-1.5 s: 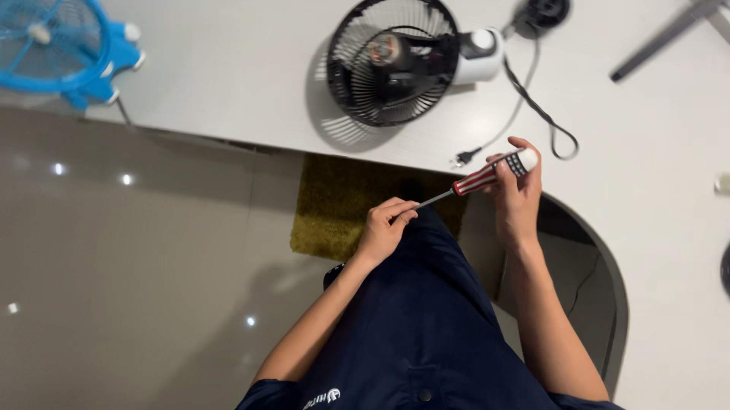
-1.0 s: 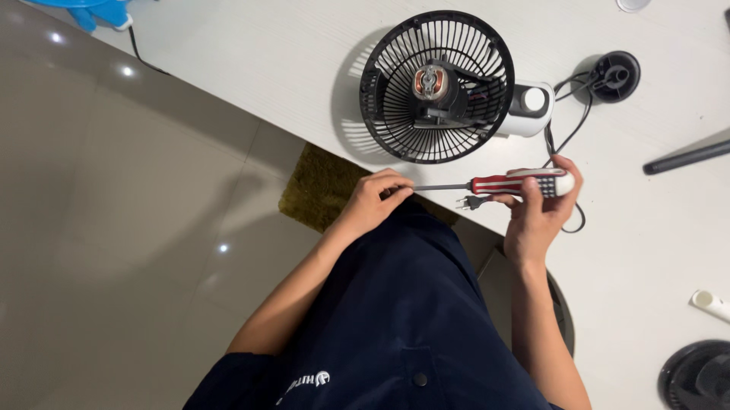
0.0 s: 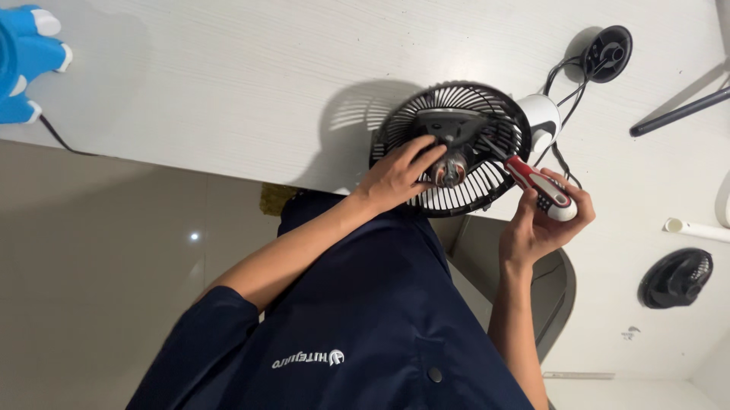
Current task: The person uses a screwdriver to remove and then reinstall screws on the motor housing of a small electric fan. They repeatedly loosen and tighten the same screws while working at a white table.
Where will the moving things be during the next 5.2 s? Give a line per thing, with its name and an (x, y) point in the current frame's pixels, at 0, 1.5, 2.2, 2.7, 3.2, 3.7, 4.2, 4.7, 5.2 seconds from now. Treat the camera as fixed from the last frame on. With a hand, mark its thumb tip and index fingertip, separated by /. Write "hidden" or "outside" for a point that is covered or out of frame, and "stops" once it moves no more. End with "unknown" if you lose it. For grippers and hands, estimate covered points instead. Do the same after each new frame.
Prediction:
screwdriver with stars-and-stripes handle: (526, 174) (515, 162) (533, 122) (518, 119) (538, 117) (549, 125) (559, 122) (525, 113) (538, 116)
black and white electric fan with exposed motor: (459, 146) (452, 129) (455, 128) (452, 129) (448, 131) (448, 131) (449, 132) (478, 145) (476, 141)
left hand: (431, 186)/(443, 146) (424, 166)/(428, 117) (442, 172)/(434, 110) (438, 167)/(433, 109) (438, 168)/(434, 109) (438, 162)/(437, 101) (442, 161)/(431, 101) (501, 136)/(505, 77) (515, 115)/(526, 69)
right hand: (532, 187)/(572, 186) (507, 174)/(545, 175) (509, 118)/(553, 108) (499, 130)/(527, 95) (521, 127)/(538, 95) (528, 125)/(541, 108) (537, 129)/(556, 107) (540, 128)/(555, 104) (560, 141)/(572, 107)

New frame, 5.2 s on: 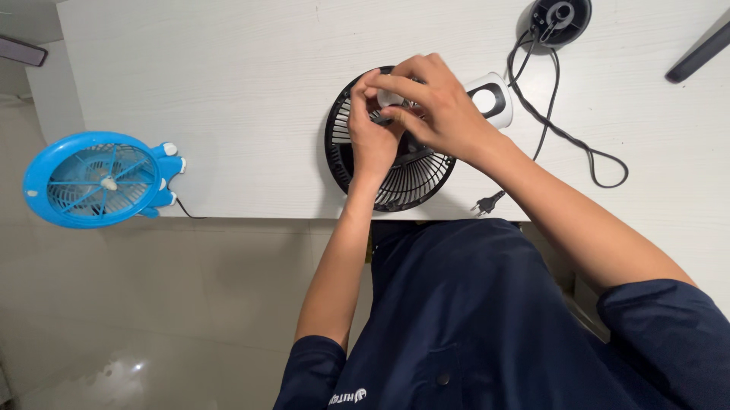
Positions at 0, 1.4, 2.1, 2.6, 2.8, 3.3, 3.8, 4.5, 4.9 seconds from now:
screwdriver with stars-and-stripes handle: (390, 101) (399, 91) (410, 93) (403, 99) (402, 101) stops
left hand: (407, 108)/(377, 71) (422, 109)/(408, 80) (420, 106)/(408, 87) (419, 109)/(408, 89) (420, 108)/(409, 91) (422, 112)/(411, 95) stops
right hand: (386, 114)/(375, 86) (404, 100)/(397, 73) (403, 113)/(399, 73) (410, 113)/(392, 74) (410, 116)/(391, 76) (414, 116)/(392, 80) (412, 118)/(390, 82) stops

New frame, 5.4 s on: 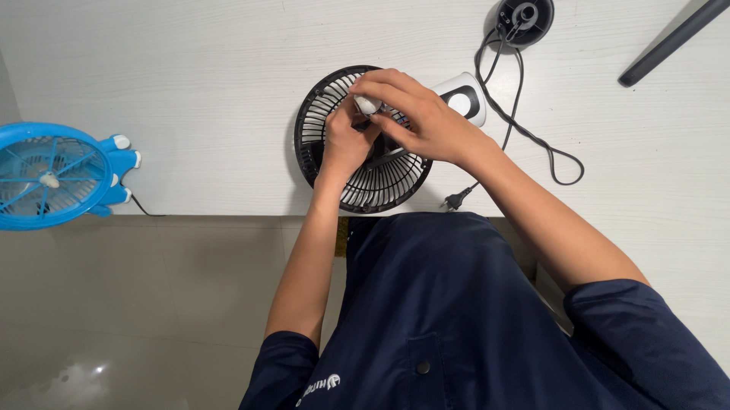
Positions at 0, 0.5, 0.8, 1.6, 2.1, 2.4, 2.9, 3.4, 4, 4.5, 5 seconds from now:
screwdriver with stars-and-stripes handle: (367, 106) (365, 106) (361, 109) (360, 102) (362, 102) (361, 103) (364, 103) (350, 105) (323, 117) (313, 127) (305, 136)
black and white electric fan with exposed motor: (376, 139) (376, 139) (376, 136) (377, 139) (377, 138) (376, 139) (377, 138) (377, 137) (377, 126) stops
left hand: (387, 112)/(375, 91) (386, 114)/(375, 94) (379, 121)/(371, 98) (381, 111)/(366, 95) (382, 111)/(367, 98) (379, 112)/(366, 95) (381, 112)/(368, 93) (371, 113)/(355, 97) (340, 117)/(321, 107) (332, 127)/(317, 116) (322, 135)/(301, 125)
right hand: (376, 121)/(352, 89) (373, 123)/(349, 90) (366, 124)/(346, 94) (358, 122)/(343, 79) (356, 122)/(345, 85) (356, 121)/(344, 86) (360, 118)/(346, 86) (404, 102)/(398, 89) (396, 114)/(401, 116) (394, 109)/(400, 110) (418, 107)/(415, 107)

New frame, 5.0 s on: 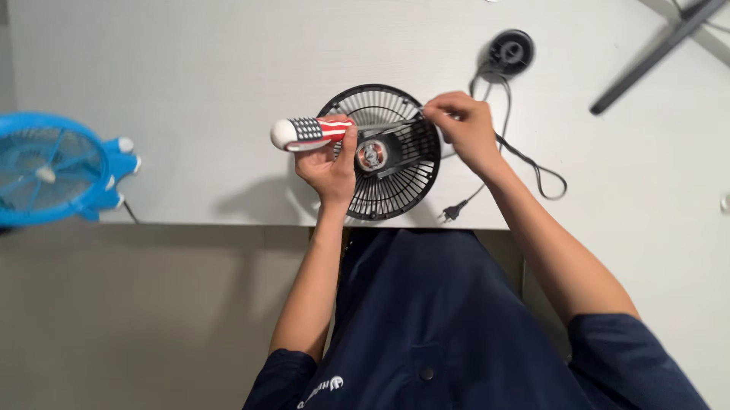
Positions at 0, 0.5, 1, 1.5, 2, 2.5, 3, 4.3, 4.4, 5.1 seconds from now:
screwdriver with stars-and-stripes handle: (335, 130) (443, 196) (491, 256) (582, 274) (645, 282) (630, 263) (628, 261) (509, 246) (485, 246) (454, 209)
small silver screw: (422, 110) (504, 232) hidden hidden hidden outside outside hidden hidden hidden
left hand: (352, 129)/(332, 120) (448, 214)/(445, 199) (495, 269)/(498, 254) (586, 285)/(583, 271) (647, 292)/(646, 277) (634, 275)/(628, 261) (633, 273)/(627, 258) (519, 260)/(515, 237) (491, 261)/(488, 237) (406, 242)/(407, 234)
right hand: (431, 113)/(429, 115) (514, 234)/(513, 233) (578, 326)/(580, 321) (718, 386)/(722, 387) outside outside outside (558, 237)/(541, 233) (523, 232)/(508, 217) (484, 185)/(471, 184)

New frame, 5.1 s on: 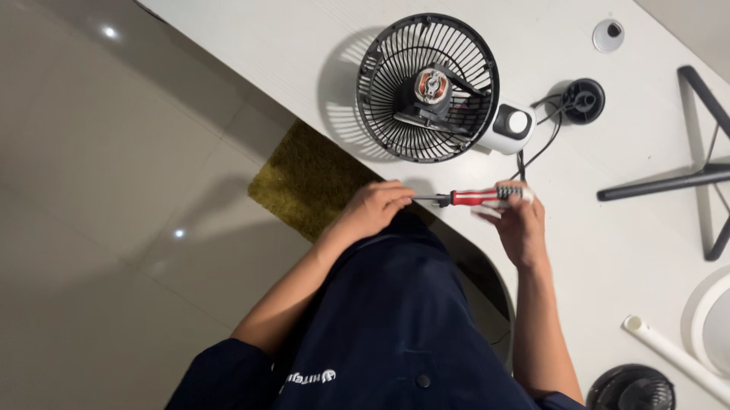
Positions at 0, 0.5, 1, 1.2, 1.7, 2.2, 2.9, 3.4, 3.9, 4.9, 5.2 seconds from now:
screwdriver with stars-and-stripes handle: (469, 197) (460, 201) (422, 192) (409, 196) (402, 196) (402, 194) (392, 189) (395, 189) (395, 189) (403, 181) (398, 184)
left hand: (407, 197)/(412, 191) (421, 130)/(420, 118) (408, 116)/(400, 110) (409, 117)/(400, 112) (410, 118)/(402, 116) (412, 115)/(404, 113) (414, 113)/(399, 102) (414, 112)/(400, 101) (414, 113)/(413, 115) (415, 108)/(405, 106) (415, 105)/(405, 103)
right hand: (509, 193)/(495, 186) (463, 209)/(455, 192) (424, 200)/(424, 183) (409, 203)/(412, 187) (399, 204)/(407, 188) (397, 199)/(406, 184) (387, 193)/(400, 178) (387, 198)/(409, 183) (384, 200)/(408, 185) (393, 190)/(412, 180) (396, 189)/(404, 181)

